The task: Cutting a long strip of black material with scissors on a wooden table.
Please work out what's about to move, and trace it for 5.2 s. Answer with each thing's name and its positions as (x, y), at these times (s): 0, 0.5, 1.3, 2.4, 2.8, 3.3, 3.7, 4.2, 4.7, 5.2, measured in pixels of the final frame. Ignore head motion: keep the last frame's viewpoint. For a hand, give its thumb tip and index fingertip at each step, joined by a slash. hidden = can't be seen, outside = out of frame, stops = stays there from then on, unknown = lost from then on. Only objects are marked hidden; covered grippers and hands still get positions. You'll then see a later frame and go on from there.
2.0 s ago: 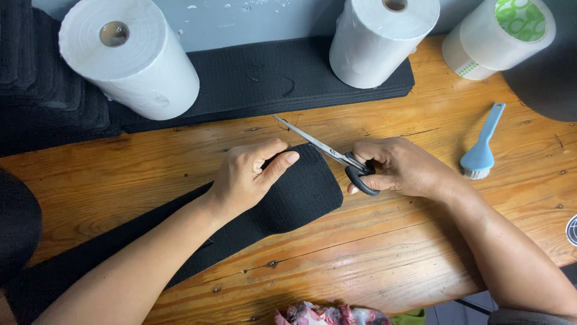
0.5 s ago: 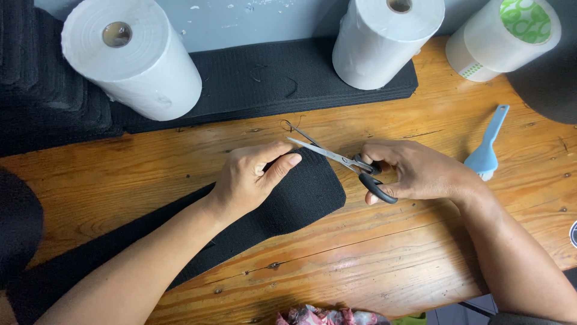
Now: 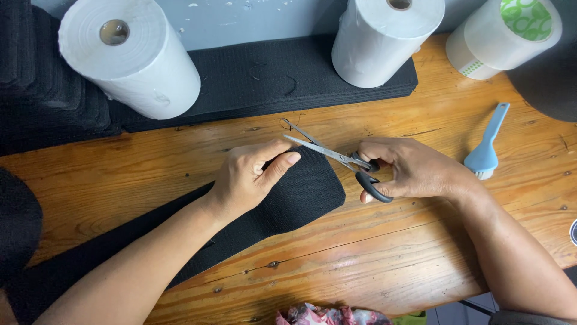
right hand: (357, 199)/(362, 173) (354, 194)/(366, 172) (352, 195)/(366, 170) (350, 197)/(365, 170) (348, 199)/(362, 171) (347, 196)/(361, 167) (346, 188)/(363, 168) (355, 196)/(365, 167) (356, 200)/(361, 164) (367, 197)/(376, 171)

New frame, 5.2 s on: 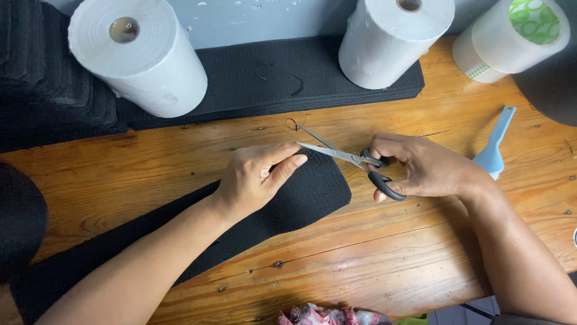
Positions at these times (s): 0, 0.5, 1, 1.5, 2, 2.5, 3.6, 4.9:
right hand: (372, 199)/(381, 173) (367, 202)/(368, 170) (364, 202)/(363, 166) (376, 198)/(383, 174) (369, 202)/(367, 171) (368, 196)/(370, 168) (358, 194)/(370, 170) (365, 195)/(372, 162)

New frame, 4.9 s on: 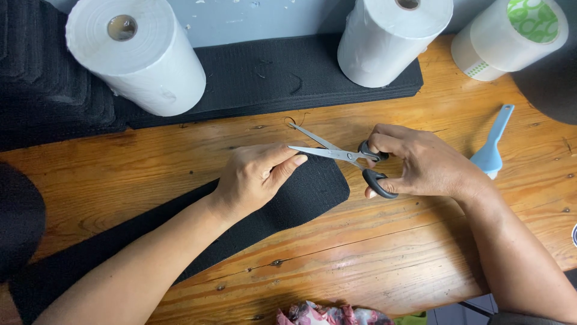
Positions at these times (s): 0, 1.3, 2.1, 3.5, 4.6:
black-handled scissors: (350, 156) (346, 157) (349, 152) (306, 113) (320, 108)
long black fabric strip: (225, 240) (224, 241) (223, 240) (215, 204) (225, 214)
left hand: (296, 156)/(299, 158) (298, 155)/(306, 151) (297, 158)/(302, 146) (268, 119)/(268, 102) (266, 144)/(251, 142)
right hand: (364, 194)/(371, 161) (361, 192)/(368, 158) (364, 190)/(366, 163) (316, 145)/(328, 138) (323, 135)/(335, 124)

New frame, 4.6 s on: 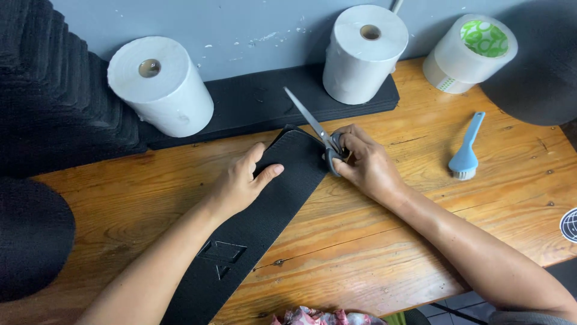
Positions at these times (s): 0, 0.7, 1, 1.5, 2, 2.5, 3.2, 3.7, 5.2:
black-handled scissors: (325, 137) (342, 146) (347, 150) (339, 162) (333, 166) (330, 169) (329, 168) stops
left hand: (279, 166)/(266, 165) (275, 161)/(263, 157) (271, 160)/(259, 156) (259, 151)/(245, 155) (261, 152)/(249, 154) (260, 153)/(250, 156) (261, 151)/(250, 155) (258, 152)/(250, 155) (261, 157)/(248, 156)
right hand: (328, 160)/(337, 151) (337, 168)/(343, 179) (341, 173)/(342, 187) (334, 186)/(334, 198) (326, 188)/(334, 198) (322, 190)/(332, 198) (323, 190)/(334, 198) (325, 189)/(330, 199) (325, 191)/(324, 202)

